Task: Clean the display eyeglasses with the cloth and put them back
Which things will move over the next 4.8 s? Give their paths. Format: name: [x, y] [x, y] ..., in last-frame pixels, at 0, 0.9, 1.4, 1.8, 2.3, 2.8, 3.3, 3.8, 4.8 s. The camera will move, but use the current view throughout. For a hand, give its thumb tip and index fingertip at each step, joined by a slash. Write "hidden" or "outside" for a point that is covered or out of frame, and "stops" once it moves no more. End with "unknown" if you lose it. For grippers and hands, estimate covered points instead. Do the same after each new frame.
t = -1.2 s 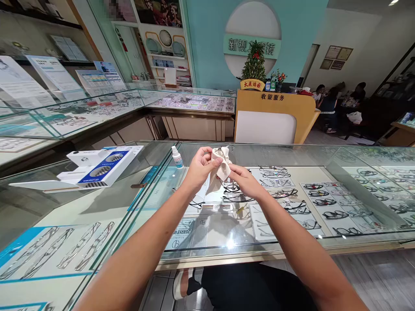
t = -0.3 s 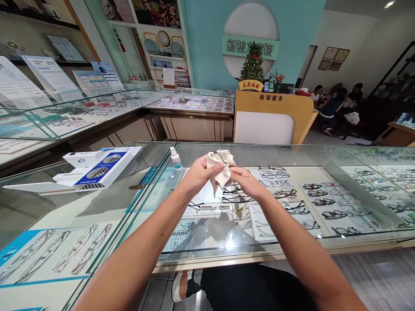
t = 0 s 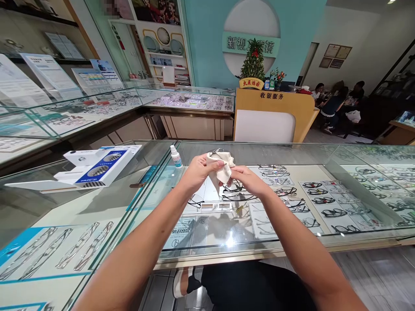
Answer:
cream cleaning cloth: [222, 166] [219, 172] [221, 169] [220, 164] [228, 181] [232, 183] [230, 180] [227, 176] [226, 179]
round gray-rimmed eyeglasses: [225, 164] [225, 170] [226, 165] [228, 159] [245, 147] [230, 152] [233, 154] stops
left hand: [228, 165]/[224, 164] [224, 156]/[223, 167] [230, 165]/[223, 162] [213, 148]/[220, 158] [231, 168]/[234, 176] [233, 164]/[231, 176] [242, 177]/[235, 170] [232, 162]/[230, 167] [230, 162]/[228, 172]
right hand: [222, 174]/[226, 185] [226, 170]/[226, 181] [227, 168]/[226, 180] [234, 159]/[228, 169] [249, 147]/[240, 155] [234, 160]/[223, 167] [237, 155]/[227, 160] [231, 159]/[220, 162] [233, 158]/[223, 163]

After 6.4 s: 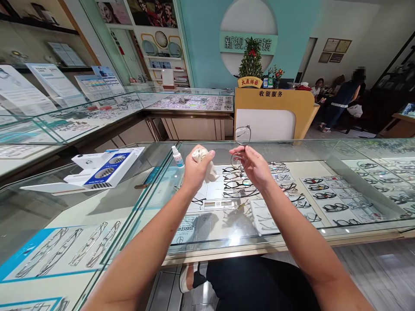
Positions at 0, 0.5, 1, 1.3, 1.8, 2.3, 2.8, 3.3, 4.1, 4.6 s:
cream cleaning cloth: [205, 162] [207, 163] [209, 165] [190, 135] [175, 110] [176, 108] [177, 109] [181, 109] stops
round gray-rimmed eyeglasses: [241, 146] [233, 157] [233, 164] [223, 130] [225, 96] [231, 89] [230, 89] [231, 89] [228, 91] [226, 92]
left hand: [215, 151]/[205, 158] [223, 161]/[215, 148] [235, 175]/[220, 154] [222, 140]/[200, 119] [219, 109]/[183, 81] [219, 109]/[196, 75] [221, 108]/[194, 80] [221, 108]/[193, 83] [224, 108]/[193, 78] [225, 109]/[191, 80]
right hand: [244, 145]/[235, 151] [236, 157]/[233, 170] [236, 162]/[235, 178] [245, 133]/[229, 135] [235, 122]/[254, 87] [246, 106]/[258, 79] [248, 106]/[264, 81] [247, 103]/[263, 81] [245, 109]/[256, 93] [242, 106]/[254, 97]

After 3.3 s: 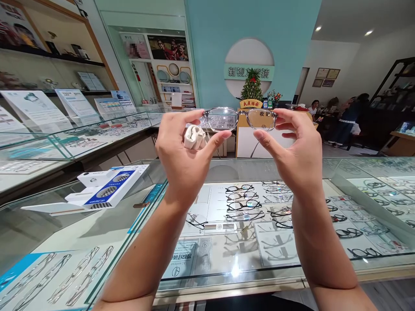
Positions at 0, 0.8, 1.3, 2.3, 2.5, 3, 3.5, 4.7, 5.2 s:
cream cleaning cloth: [195, 137] [197, 138] [196, 139] [199, 139] [200, 137] [196, 139] [199, 139] [202, 140] [212, 146]
round gray-rimmed eyeglasses: [241, 119] [238, 121] [236, 121] [238, 118] [235, 117] [229, 119] [231, 121] [240, 127] [245, 144]
left hand: [232, 136]/[207, 115] [235, 136]/[208, 111] [236, 138]/[207, 113] [230, 137]/[205, 107] [230, 136]/[201, 107] [222, 137]/[189, 108] [224, 139]/[192, 105] [238, 143]/[211, 106] [245, 162]/[233, 116]
right hand: [255, 132]/[268, 111] [253, 136]/[262, 120] [250, 134]/[260, 123] [251, 131]/[269, 106] [249, 132]/[267, 105] [254, 124]/[258, 106] [272, 115]/[261, 104] [269, 120]/[260, 116] [248, 144]/[247, 148]

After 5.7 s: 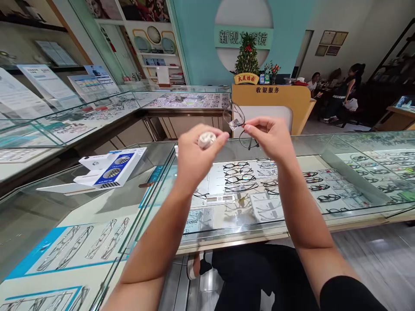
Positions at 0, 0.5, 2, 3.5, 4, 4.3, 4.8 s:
cream cleaning cloth: [207, 140] [228, 175] hidden [214, 159] [218, 162] [215, 159] [212, 160]
round gray-rimmed eyeglasses: [241, 126] [244, 165] [246, 166] hidden hidden hidden hidden
left hand: [228, 133]/[222, 138] [248, 170]/[243, 171] [243, 185]/[242, 182] [232, 154]/[226, 156] [234, 155]/[228, 157] [232, 153]/[226, 156] [225, 149]/[222, 152]
right hand: [242, 126]/[242, 130] [245, 179]/[241, 171] [269, 190]/[282, 206] [229, 156]/[233, 158] [234, 155]/[236, 156] [233, 155]/[235, 158] [233, 151]/[234, 157]

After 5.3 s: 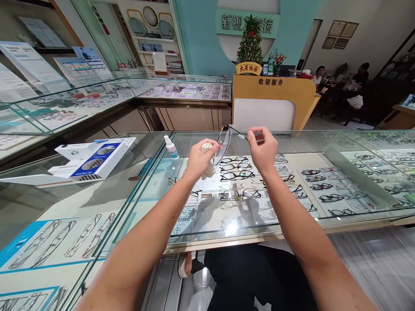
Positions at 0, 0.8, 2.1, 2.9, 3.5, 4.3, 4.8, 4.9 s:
cream cleaning cloth: [207, 155] [211, 156] [206, 162] [193, 169] [190, 172] stops
thin dark-framed eyeglasses: [225, 144] [230, 146] [226, 140] [236, 135] [235, 134] [238, 133] [238, 133] [235, 134]
small white spray bottle: [171, 147] [171, 147] [171, 147] [171, 147] [167, 144] [203, 141] [199, 146] [200, 146]
left hand: [222, 143]/[219, 148] [227, 147]/[223, 151] [224, 145]/[222, 147] [198, 148]/[200, 140] [184, 149]/[176, 140] [209, 137]/[204, 130] [186, 122]/[206, 147] [190, 124]/[207, 147]
right hand: [249, 131]/[250, 135] [230, 143]/[233, 146] [215, 156]/[215, 150] [227, 148]/[223, 143] [228, 146]/[223, 145] [230, 139]/[227, 146] [229, 140]/[227, 147] [227, 142]/[225, 149]

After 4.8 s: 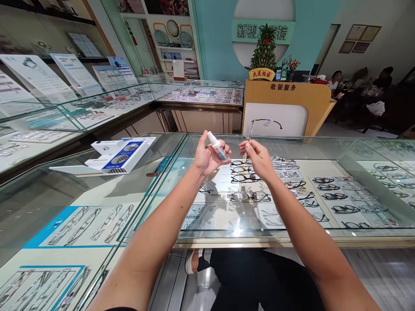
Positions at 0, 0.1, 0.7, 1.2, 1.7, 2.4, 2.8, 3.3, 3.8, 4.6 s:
cream cleaning cloth: [211, 175] [211, 175] [211, 175] [211, 175] [211, 175] [211, 175] [211, 165] [212, 152] [217, 155] [228, 159]
thin dark-framed eyeglasses: [252, 136] [249, 138] [234, 146] [249, 141] stops
small white spray bottle: [217, 147] [218, 147] [222, 149] [233, 153] [203, 139] [189, 146] stops
left hand: [205, 124]/[221, 148] [209, 126]/[222, 148] [225, 138]/[225, 152] [235, 147]/[230, 158] [208, 141]/[207, 141] [194, 151]/[185, 143] [210, 164]/[208, 157] [212, 143]/[206, 137] [222, 139]/[220, 138] [230, 149]/[231, 150]
right hand: [244, 142]/[241, 149] [241, 144]/[238, 151] [231, 154]/[228, 163] [243, 142]/[238, 148] [244, 142]/[238, 147] [244, 143]/[238, 148] [244, 142]/[238, 148] [244, 142]/[238, 147] [243, 142]/[238, 148] [243, 144]/[236, 151]

